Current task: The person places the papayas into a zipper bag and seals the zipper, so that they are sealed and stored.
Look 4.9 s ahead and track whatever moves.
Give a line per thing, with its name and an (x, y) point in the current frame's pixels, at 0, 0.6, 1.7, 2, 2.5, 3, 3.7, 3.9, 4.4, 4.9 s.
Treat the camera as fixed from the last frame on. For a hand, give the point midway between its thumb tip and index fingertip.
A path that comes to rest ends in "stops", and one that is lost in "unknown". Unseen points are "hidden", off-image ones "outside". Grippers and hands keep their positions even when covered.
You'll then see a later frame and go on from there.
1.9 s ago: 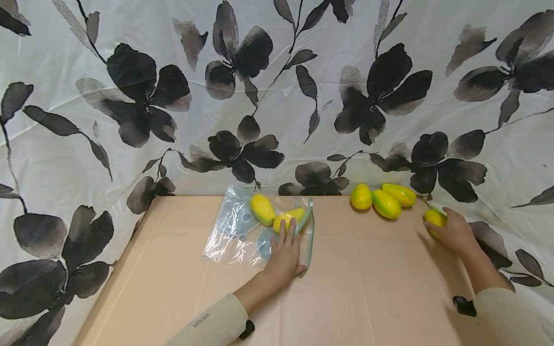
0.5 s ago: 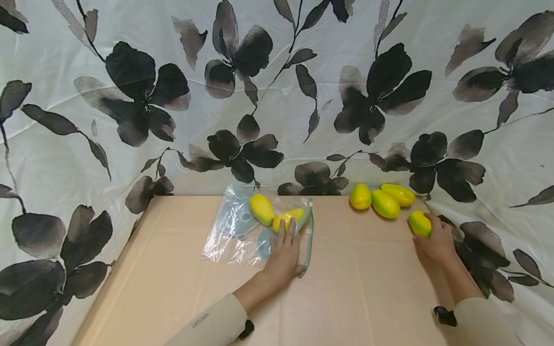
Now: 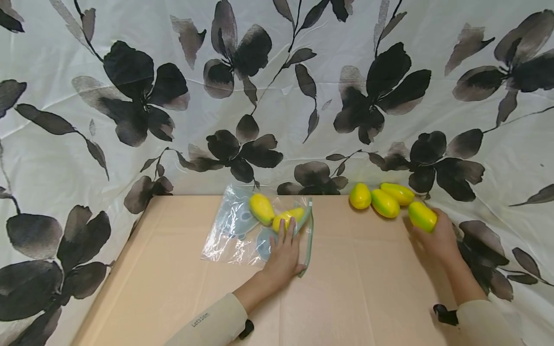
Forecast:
yellow-green papaya: (422, 216) (394, 209) (330, 222) (325, 223) (318, 224) (314, 225) (304, 223) (299, 220) (297, 218) (292, 216)
right hand: (425, 219) (396, 210) (332, 224) (326, 225) (317, 225) (317, 225) (312, 226) (310, 225) (308, 224) (305, 223)

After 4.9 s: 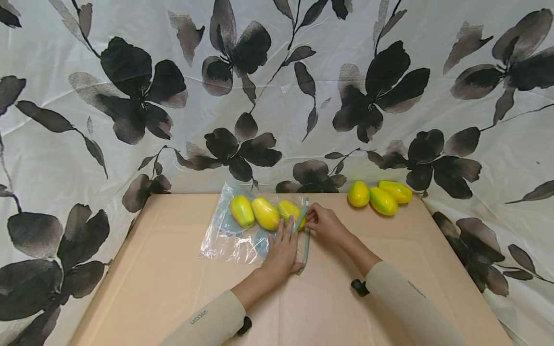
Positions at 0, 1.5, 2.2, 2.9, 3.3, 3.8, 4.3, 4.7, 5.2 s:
yellow-green papaya: (357, 194) (357, 194) (357, 195) (356, 193) (354, 193) (348, 193) (342, 198) (344, 203) (345, 208)
right hand: (304, 221) (324, 214) (352, 197) (353, 193) (349, 195) (349, 194) (343, 200) (345, 204) (347, 209)

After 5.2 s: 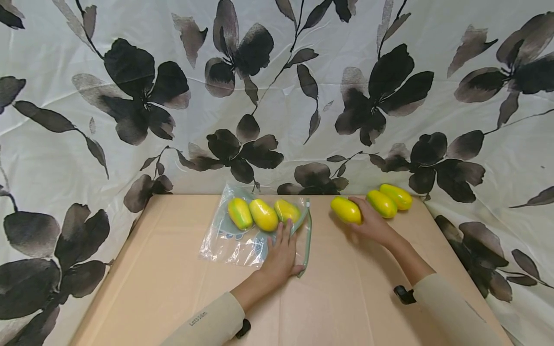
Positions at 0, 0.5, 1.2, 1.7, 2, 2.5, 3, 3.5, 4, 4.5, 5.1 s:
yellow-green papaya: (346, 210) (337, 223) (315, 238) (305, 239) (300, 240) (292, 241) (287, 242) (280, 241) stops
right hand: (349, 211) (342, 226) (319, 239) (308, 239) (306, 239) (305, 241) (301, 242) (297, 243) (309, 239) (355, 210) (388, 202)

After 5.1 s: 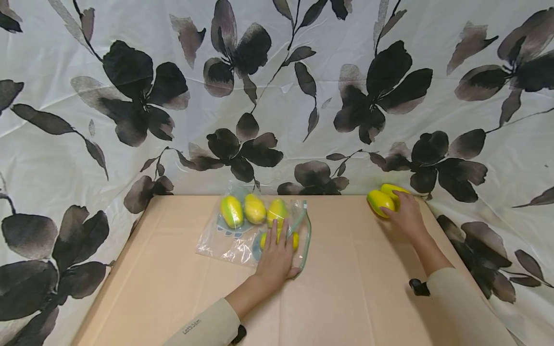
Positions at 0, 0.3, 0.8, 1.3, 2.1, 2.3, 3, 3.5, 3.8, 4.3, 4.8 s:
yellow-green papaya: (381, 203) (380, 202) (380, 203) (377, 207) (359, 214) (351, 217) (325, 237) (319, 240) (316, 241) (307, 244) (303, 243)
right hand: (388, 202) (386, 204) (385, 206) (383, 209) (364, 217) (357, 220) (329, 239) (324, 242) (322, 242) (312, 245) (310, 242)

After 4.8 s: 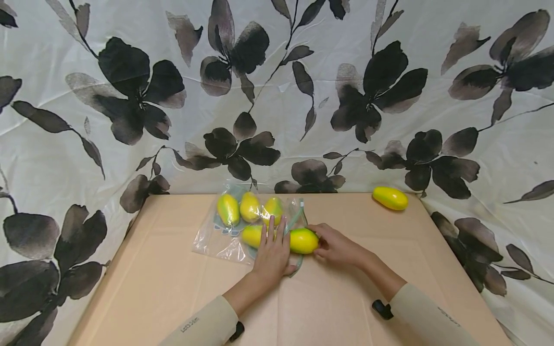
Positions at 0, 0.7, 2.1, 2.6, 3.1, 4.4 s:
yellow-green papaya: (300, 241) (291, 240) (277, 239) stops
right hand: (308, 240) (305, 239) (294, 244) (308, 239) (335, 231) (395, 192)

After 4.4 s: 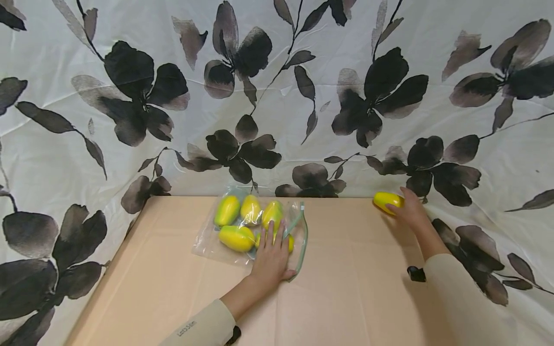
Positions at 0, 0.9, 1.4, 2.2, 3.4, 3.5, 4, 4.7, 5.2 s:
yellow-green papaya: (390, 203) (388, 203) (388, 207) (368, 222) (313, 237) (311, 237) (306, 238) (299, 237) (296, 233)
right hand: (396, 197) (396, 205) (393, 211) (373, 224) (317, 239) (316, 239) (311, 240) (304, 237) (302, 232)

